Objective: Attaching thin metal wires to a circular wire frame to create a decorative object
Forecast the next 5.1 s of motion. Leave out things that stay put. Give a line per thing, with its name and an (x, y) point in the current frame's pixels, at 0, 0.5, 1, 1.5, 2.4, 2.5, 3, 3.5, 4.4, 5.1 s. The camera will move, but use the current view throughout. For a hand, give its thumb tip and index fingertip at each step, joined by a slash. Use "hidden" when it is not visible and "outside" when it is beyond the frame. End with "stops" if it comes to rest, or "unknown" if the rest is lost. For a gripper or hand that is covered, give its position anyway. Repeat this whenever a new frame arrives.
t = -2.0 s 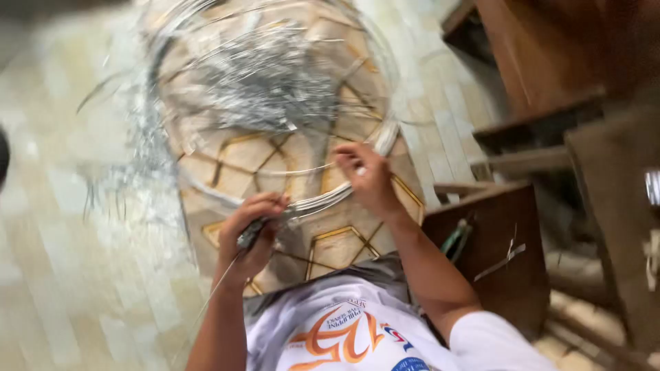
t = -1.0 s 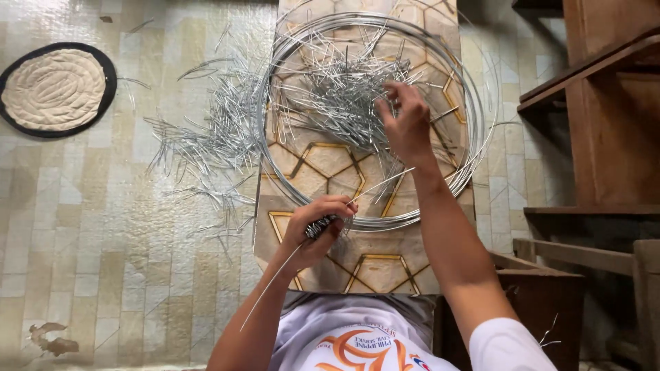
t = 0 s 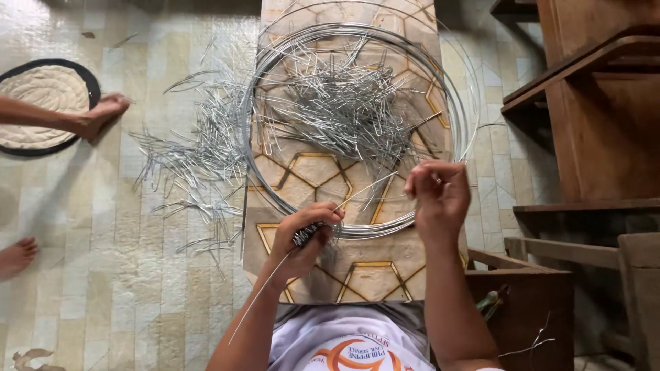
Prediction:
straight wire strung with a bunch of bent wire pieces: (306, 234) (307, 235) (310, 234) (311, 236) (317, 246) (318, 248) (314, 248) (321, 189) (334, 214) (330, 214)
short bent wire piece: (412, 180) (386, 187) (343, 214) (347, 219) hidden hidden hidden hidden hidden hidden
left hand: (330, 230)/(339, 222) (329, 233)/(338, 224) (332, 233)/(340, 220) (333, 235)/(342, 221) (343, 245)/(360, 233) (345, 250)/(363, 234) (344, 248)/(367, 232) (357, 196)/(376, 179) (371, 216)/(389, 198) (354, 222)/(372, 201)
right hand: (421, 171)/(429, 172) (390, 185)/(397, 175) (343, 225)/(350, 216) (345, 223)/(349, 205) (370, 211)/(364, 212) (371, 214)/(367, 213) (376, 218)/(375, 216) (391, 146)/(386, 148) (393, 173)/(388, 174) (374, 172)/(371, 175)

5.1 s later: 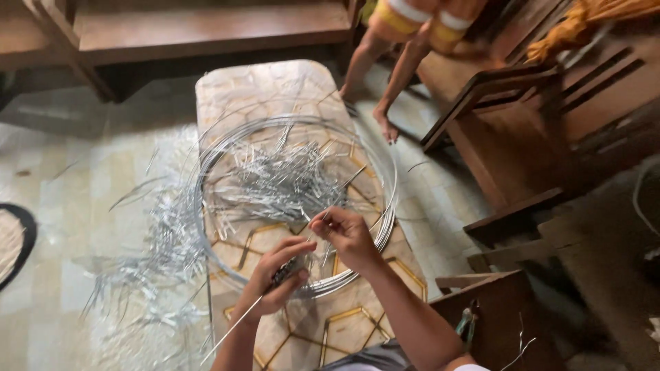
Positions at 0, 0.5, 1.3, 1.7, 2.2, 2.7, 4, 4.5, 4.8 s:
short bent wire piece: hidden hidden hidden hidden hidden hidden (336, 216) (313, 253) (316, 250)
left hand: (305, 271)/(316, 248) (302, 264)/(312, 248) (309, 262)/(315, 250) (304, 264)/(312, 252) (299, 266)/(308, 252) (297, 262)/(305, 251) (299, 260)/(307, 249) (294, 264)/(301, 252) (297, 263)/(306, 248)
right hand: (313, 225)/(312, 228) (314, 224)/(312, 228) (318, 232)/(311, 231) (319, 230)/(314, 235) (339, 175)/(346, 176) (341, 169)/(339, 167) (350, 206)/(335, 215) (323, 245)/(313, 238) (310, 252)/(309, 239)

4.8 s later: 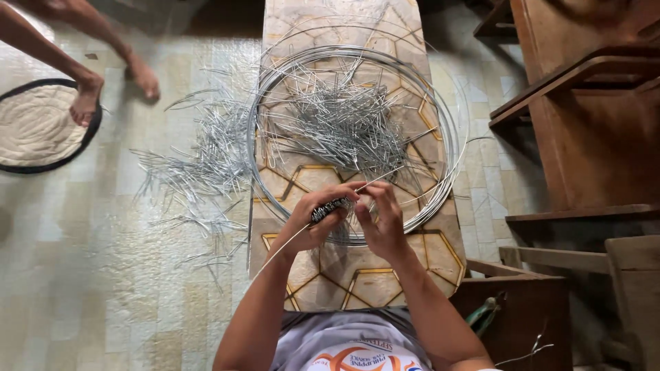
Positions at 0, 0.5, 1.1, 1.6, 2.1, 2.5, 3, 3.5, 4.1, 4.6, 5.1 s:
straight wire strung with a bunch of bent wire pieces: (329, 208) (335, 214) (334, 216) (329, 213) (328, 210) (328, 211) (328, 213) (325, 216) (328, 221) (325, 221) (321, 218)
short bent wire piece: hidden hidden hidden hidden (420, 148) (403, 163) (361, 199) hidden hidden hidden hidden
left hand: (347, 213)/(359, 199) (358, 220)/(374, 200) (353, 221)/(360, 212) (347, 218)/(356, 207) (345, 216)/(355, 206) (347, 217)/(355, 208) (348, 218)/(355, 207) (343, 224)/(361, 204) (351, 227)/(359, 215) (350, 224)/(356, 217) (343, 222)/(350, 216)
right hand: (359, 204)/(360, 191) (382, 184)/(377, 184) (376, 125)/(378, 122) (373, 107)/(371, 105) (426, 151)/(425, 140) (414, 162)/(409, 152) (371, 196)/(366, 187) (364, 194)/(359, 180) (371, 182)/(366, 184) (364, 135)/(364, 131) (383, 114)/(385, 113)

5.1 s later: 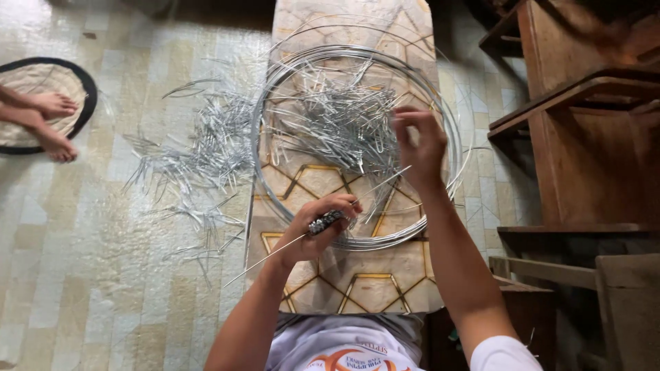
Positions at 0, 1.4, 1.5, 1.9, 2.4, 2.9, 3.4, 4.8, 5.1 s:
short bent wire piece: hidden hidden hidden (402, 172) (399, 173) (347, 204) hidden hidden hidden
short bent wire piece: hidden hidden hidden hidden hidden hidden hidden (429, 166) (415, 171)
right hand: (393, 118)/(395, 117) (383, 181)/(388, 172) (378, 182)/(374, 173) (407, 176)/(411, 170) (399, 171)/(406, 170) (353, 214)/(350, 208) (384, 190)/(385, 185) (421, 167)/(425, 161) (409, 171)/(412, 163)

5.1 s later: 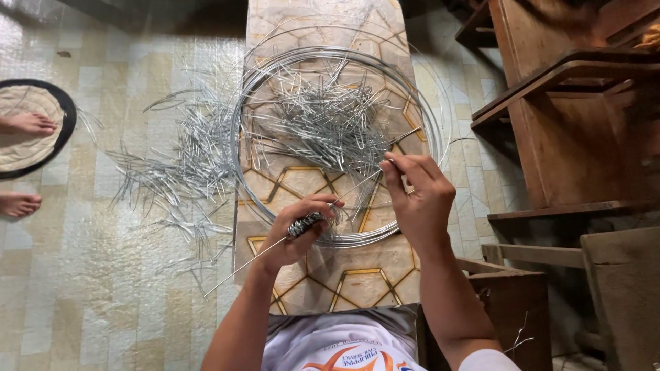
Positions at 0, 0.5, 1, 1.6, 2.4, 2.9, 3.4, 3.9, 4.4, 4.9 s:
short bent wire piece: (390, 163) (360, 182) (358, 172) hidden hidden hidden hidden hidden hidden hidden
short bent wire piece: hidden hidden hidden hidden (379, 151) (380, 172) (333, 200) hidden hidden hidden
right hand: (384, 163)/(386, 155) (365, 189)/(361, 181) (367, 181)/(361, 169) (352, 176)/(354, 167) (383, 151)/(376, 144) (388, 173)/(385, 160) (342, 195)/(335, 192) (376, 173)/(378, 173) (386, 176)/(398, 182) (399, 155)/(408, 157)

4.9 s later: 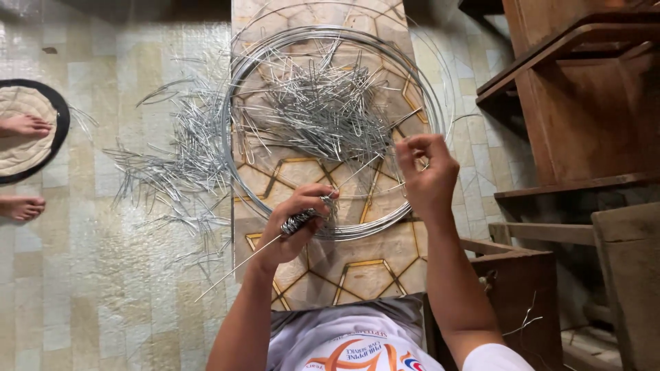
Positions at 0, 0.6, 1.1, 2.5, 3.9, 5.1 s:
straight wire strung with a bunch of bent wire pieces: (298, 221) (299, 223) (299, 222) (299, 221) (317, 223) (334, 229)
left hand: (322, 223)/(328, 213) (323, 226)/(329, 214) (323, 223)/(328, 213) (321, 225)/(327, 215) (324, 236)/(351, 200) (357, 253)/(373, 214)
right hand: (398, 144)/(408, 146) (341, 197)/(344, 194) (333, 211)/(335, 205) (402, 159)/(386, 163) (371, 186)/(368, 186) (375, 192)/(379, 189)

